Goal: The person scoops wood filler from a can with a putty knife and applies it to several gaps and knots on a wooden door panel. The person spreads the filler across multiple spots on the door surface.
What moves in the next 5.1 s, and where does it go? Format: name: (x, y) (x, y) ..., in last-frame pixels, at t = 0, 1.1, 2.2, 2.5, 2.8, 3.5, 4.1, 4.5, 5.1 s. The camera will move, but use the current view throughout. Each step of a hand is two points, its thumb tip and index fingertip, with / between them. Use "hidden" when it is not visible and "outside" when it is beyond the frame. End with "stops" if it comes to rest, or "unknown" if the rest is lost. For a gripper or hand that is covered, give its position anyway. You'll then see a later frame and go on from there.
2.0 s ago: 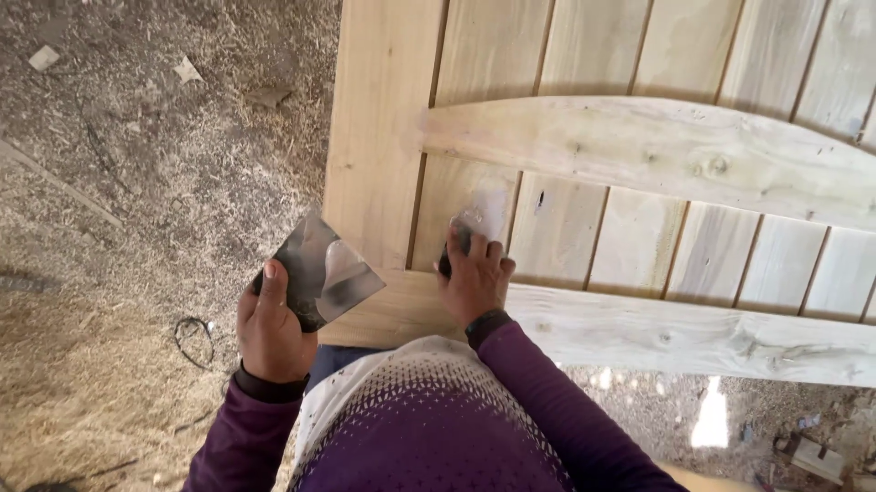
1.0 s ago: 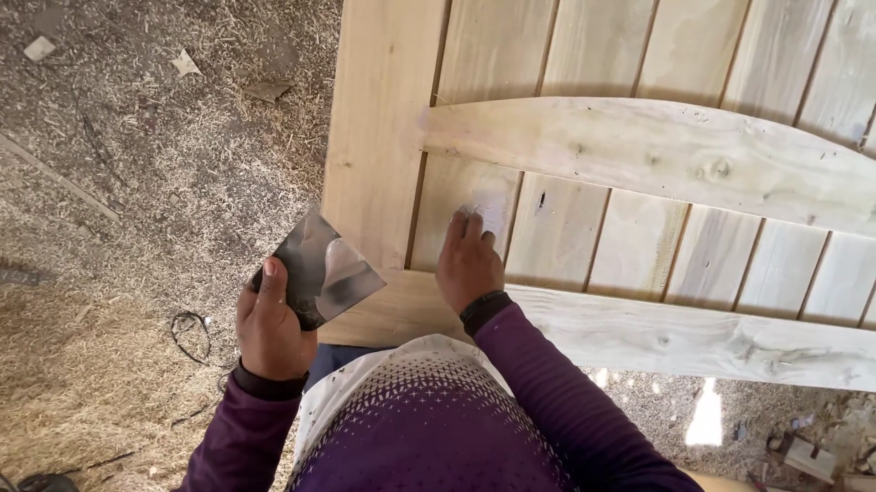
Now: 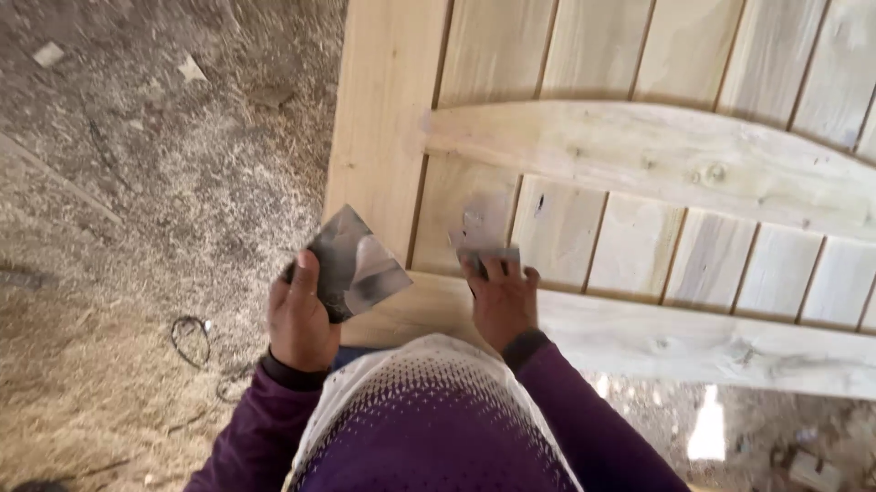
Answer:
wide metal scraper blade with filler: (349, 264) (353, 227) (351, 254) (348, 253) (349, 252) (345, 257) (350, 258) (357, 255) (556, 324)
small metal putty scraper: (490, 264) (487, 247) (488, 262) (494, 252) (514, 263) (488, 248) (485, 246) (498, 260) (543, 333)
left hand: (300, 253)/(343, 250) (311, 222)/(316, 261) (310, 247)/(329, 278) (308, 245)/(315, 284) (307, 246)/(313, 284) (305, 252)/(311, 288) (309, 250)/(313, 290) (312, 249)/(318, 289) (528, 381)/(551, 346)
right hand: (484, 292)/(469, 260) (472, 270)/(466, 238) (477, 279)/(464, 251) (476, 279)/(470, 243) (490, 282)/(490, 250) (469, 269)/(466, 233) (475, 263)/(467, 234) (497, 270)/(487, 247) (565, 318)/(538, 281)

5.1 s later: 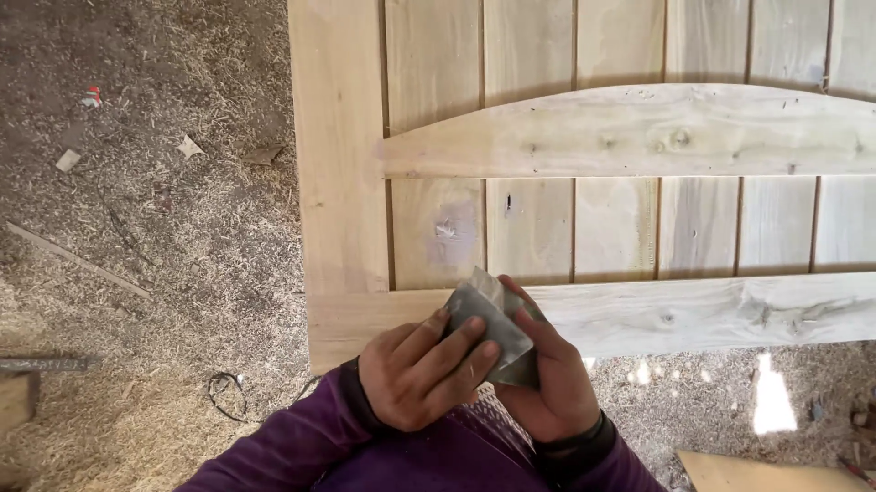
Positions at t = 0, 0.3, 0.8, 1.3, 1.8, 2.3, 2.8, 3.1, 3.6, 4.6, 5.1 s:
wide metal scraper blade with filler: (517, 317) (521, 334) (389, 293) (350, 258) (338, 279) (345, 288) (343, 289) (334, 294) (336, 296) (339, 293) (344, 296)
small metal putty scraper: (485, 328) (432, 324) (504, 291) (503, 276) (531, 222) (533, 202) (532, 233) (527, 202) (540, 199) (531, 241) (507, 207)
left hand: (482, 377)/(490, 339) (423, 321)/(420, 315) (356, 265)/(394, 264) (313, 243)/(343, 260) (295, 266)/(332, 276) (303, 281)/(335, 289) (329, 297)/(320, 270) (290, 280)/(321, 281) (323, 302)/(324, 286) (303, 286)/(332, 288) (303, 283)/(335, 285)
right hand: (522, 310)/(495, 279) (557, 336)/(555, 290) (503, 324)/(484, 305) (509, 294)/(484, 280) (521, 248)/(505, 217) (529, 220)/(514, 199) (534, 249)/(515, 234) (528, 224)/(504, 205) (541, 214)/(528, 192) (528, 267)/(508, 237) (503, 213)/(500, 199)

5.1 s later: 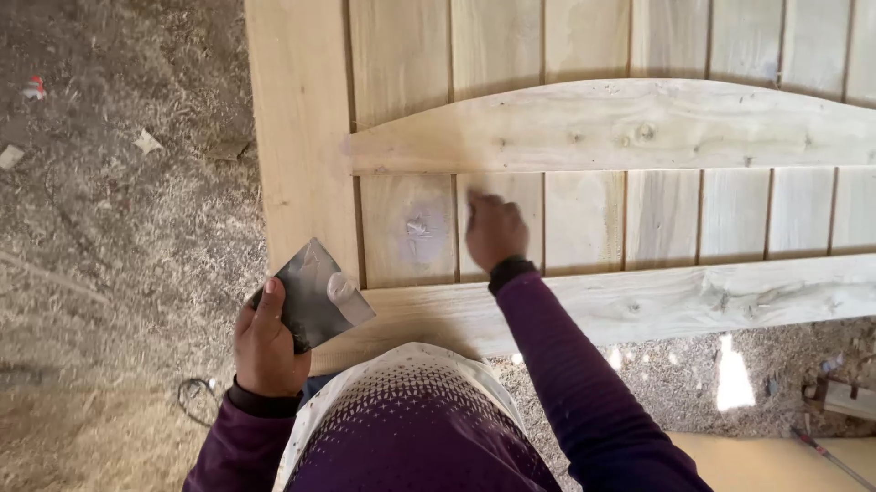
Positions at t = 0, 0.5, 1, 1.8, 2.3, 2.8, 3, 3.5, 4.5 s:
wide metal scraper blade with filler: (311, 297) (476, 307) (543, 339) (407, 291) (327, 269) (320, 287) (318, 296) (321, 302) (321, 308)
small metal putty scraper: (478, 204) (435, 337) (430, 334) (492, 294) (503, 205) (518, 211) (523, 212) (489, 220) (515, 200)
left hand: (267, 284)/(301, 285) (421, 393)/(431, 319) (411, 338)/(422, 312) (383, 261)/(404, 273) (291, 256)/(321, 261) (312, 300)/(286, 262) (308, 308)/(292, 269) (310, 312)/(306, 283) (314, 318)/(301, 287)
right hand: (474, 210)/(470, 197) (503, 293)/(477, 267) (577, 353)/(571, 302) (498, 345)/(464, 320) (507, 225)/(487, 202) (514, 239)/(494, 213) (530, 232)/(513, 208) (496, 244)/(478, 215) (523, 215)/(503, 195)

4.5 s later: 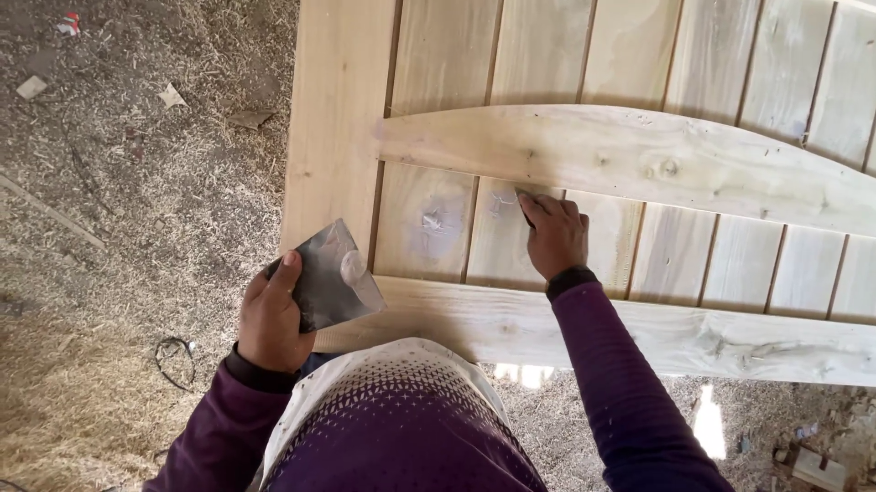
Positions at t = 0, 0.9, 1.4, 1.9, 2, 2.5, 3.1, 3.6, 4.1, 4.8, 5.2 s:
wide metal scraper blade with filler: (324, 277) (363, 326) (416, 317) (362, 357) (354, 369) (382, 342) (388, 324) (388, 326) (387, 325) (378, 324) (376, 321)
small metal putty scraper: (531, 205) (484, 352) (453, 380) (520, 247) (513, 230) (521, 238) (519, 196) (534, 238) (498, 264) (560, 184) (532, 194)
left hand: (316, 286)/(308, 254) (327, 306)/(356, 301) (391, 308)/(406, 293) (315, 366)/(343, 346) (316, 380)/(343, 363) (348, 346)/(366, 330) (347, 323)/(375, 311) (358, 330)/(371, 314) (362, 326)/(379, 318) (351, 334)/(337, 308) (334, 311)/(356, 291)
right hand: (536, 222)/(521, 198) (500, 378)/(469, 362) (473, 435)/(432, 419) (542, 261)/(506, 259) (539, 243)/(502, 240) (547, 248)/(511, 244) (534, 214)/(513, 193) (527, 262)/(510, 236) (507, 271)/(488, 255) (572, 204)/(552, 178) (548, 210)/(526, 189)

